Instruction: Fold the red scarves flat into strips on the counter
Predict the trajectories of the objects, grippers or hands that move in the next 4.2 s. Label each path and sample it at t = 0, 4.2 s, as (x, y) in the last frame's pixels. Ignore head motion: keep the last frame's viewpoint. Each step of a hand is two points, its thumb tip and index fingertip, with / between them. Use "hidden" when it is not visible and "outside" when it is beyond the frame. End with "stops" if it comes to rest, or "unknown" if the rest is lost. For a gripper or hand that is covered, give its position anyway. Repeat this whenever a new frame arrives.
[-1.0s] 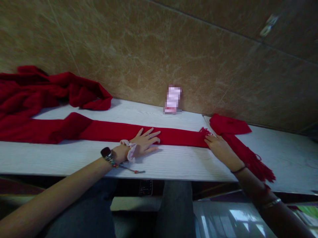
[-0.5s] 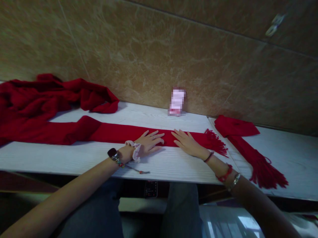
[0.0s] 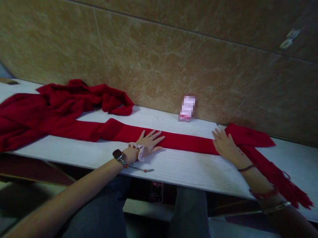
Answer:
red fringed scarf: (127, 134) (142, 138)
left hand: (163, 148)/(165, 138) (123, 133)/(126, 127)
right hand: (212, 140)/(209, 133) (206, 139)/(206, 139)

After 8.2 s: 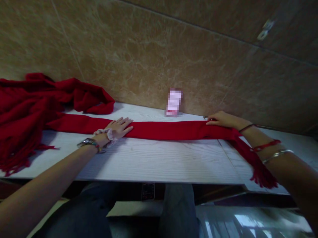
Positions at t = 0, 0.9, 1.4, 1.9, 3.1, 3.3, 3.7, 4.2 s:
red fringed scarf: (144, 130) (139, 128) (137, 127) (135, 127) stops
right hand: (205, 123)/(207, 124) (193, 137)/(188, 130) (200, 139)/(195, 135) (200, 140)/(195, 136) (205, 135)/(200, 134) (205, 135)/(202, 134) (204, 140)/(201, 140) (204, 142)/(204, 144)

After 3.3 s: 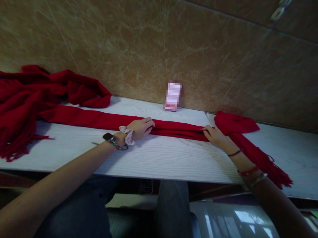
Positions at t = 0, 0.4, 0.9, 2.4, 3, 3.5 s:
red fringed scarf: (129, 122) (128, 122) (129, 121) (129, 122) (137, 124) (122, 125)
left hand: (151, 128)/(153, 127) (150, 132)/(152, 132) (148, 132)/(150, 134) (156, 135)/(160, 127) (132, 130)/(136, 122) (92, 129)/(100, 121)
right hand: (204, 131)/(201, 131) (203, 136)/(200, 136) (203, 138)/(202, 140) (198, 135)/(194, 127) (160, 127)/(155, 120) (134, 134)/(129, 128)

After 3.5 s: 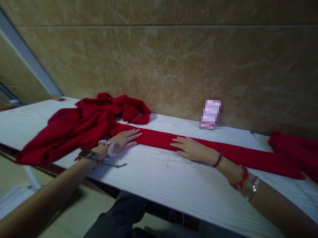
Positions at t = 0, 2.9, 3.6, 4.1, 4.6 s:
red fringed scarf: (161, 140) (164, 134) (176, 137) (184, 135) (182, 149)
left hand: (138, 142)/(142, 134) (141, 128)/(142, 123) (149, 132)/(147, 126) unknown
right hand: (174, 152)/(169, 145) (168, 147)/(165, 138) (232, 149)/(232, 147) (246, 127)/(248, 128) (187, 135)/(189, 141)

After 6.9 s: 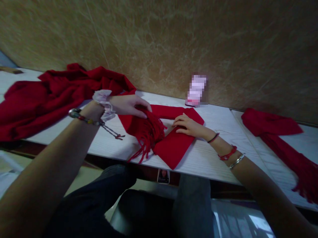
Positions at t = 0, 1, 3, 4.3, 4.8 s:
red fringed scarf: (166, 136) (169, 130) (165, 127) (167, 118) (168, 128)
left hand: (149, 120)/(151, 118) (169, 110)/(165, 116) unknown
right hand: (175, 131)/(173, 130) (176, 116)/(177, 117) (179, 128)/(174, 128) (184, 122)/(177, 125) (176, 130)/(173, 129)

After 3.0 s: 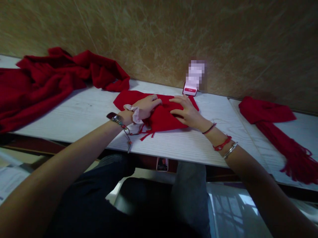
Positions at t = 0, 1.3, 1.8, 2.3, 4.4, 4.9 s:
red fringed scarf: (161, 116) (163, 107) (164, 118) (170, 114) (173, 112) (173, 111)
right hand: (175, 117)/(170, 118) (181, 111)/(173, 115) (172, 120)/(169, 118) (181, 108)/(178, 110) (196, 102)/(201, 92) (201, 99)/(203, 91)

